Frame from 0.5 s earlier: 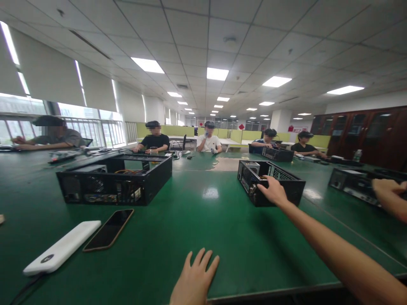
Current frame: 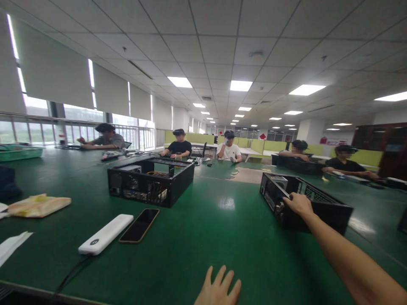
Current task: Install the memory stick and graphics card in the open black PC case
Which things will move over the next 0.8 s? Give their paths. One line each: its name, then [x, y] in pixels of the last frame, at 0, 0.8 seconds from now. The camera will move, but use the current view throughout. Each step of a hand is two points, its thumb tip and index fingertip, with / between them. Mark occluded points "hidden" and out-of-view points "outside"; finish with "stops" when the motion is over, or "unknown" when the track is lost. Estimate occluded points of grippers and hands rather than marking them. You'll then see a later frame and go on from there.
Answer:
black open PC case with red graphics card: [304, 204] [285, 254]
right hand: [285, 197]/[290, 199] outside/[336, 281]

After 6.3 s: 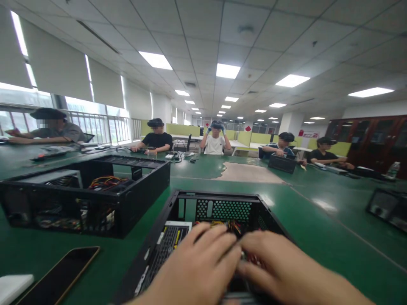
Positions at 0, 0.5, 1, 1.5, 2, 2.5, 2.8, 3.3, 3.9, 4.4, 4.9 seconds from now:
black open PC case with red graphics card: [213, 250] [219, 180] [220, 159] stops

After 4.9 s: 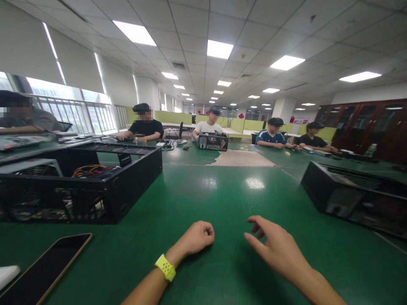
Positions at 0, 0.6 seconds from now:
black open PC case with yellow-labelled power supply: [357, 197] [316, 198]
right hand: [248, 232]/[248, 222] [293, 181]/[303, 189]

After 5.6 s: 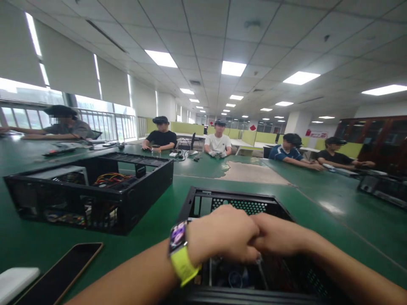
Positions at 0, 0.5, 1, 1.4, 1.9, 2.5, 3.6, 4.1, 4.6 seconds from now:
black open PC case with yellow-labelled power supply: [238, 246] [231, 204] [227, 186] [220, 156] stops

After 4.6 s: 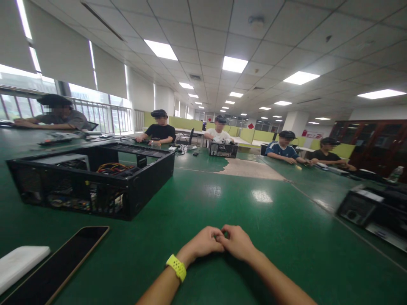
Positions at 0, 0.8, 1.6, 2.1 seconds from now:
black open PC case with blue fan: [375, 217] hidden [223, 239] [207, 240]
left hand: [223, 252]/[224, 246] [226, 243]/[225, 245] [241, 195]/[236, 195] [218, 209]/[218, 208]

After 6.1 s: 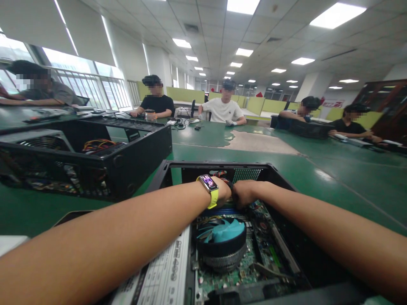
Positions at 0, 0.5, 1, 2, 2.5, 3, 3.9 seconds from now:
black open PC case with red graphics card: hidden [379, 202] [379, 202] [379, 202] [379, 202] [379, 202] [331, 179]
black open PC case with blue fan: [229, 237] [229, 237] [231, 238] [228, 192] [226, 169] [236, 119] [236, 119]

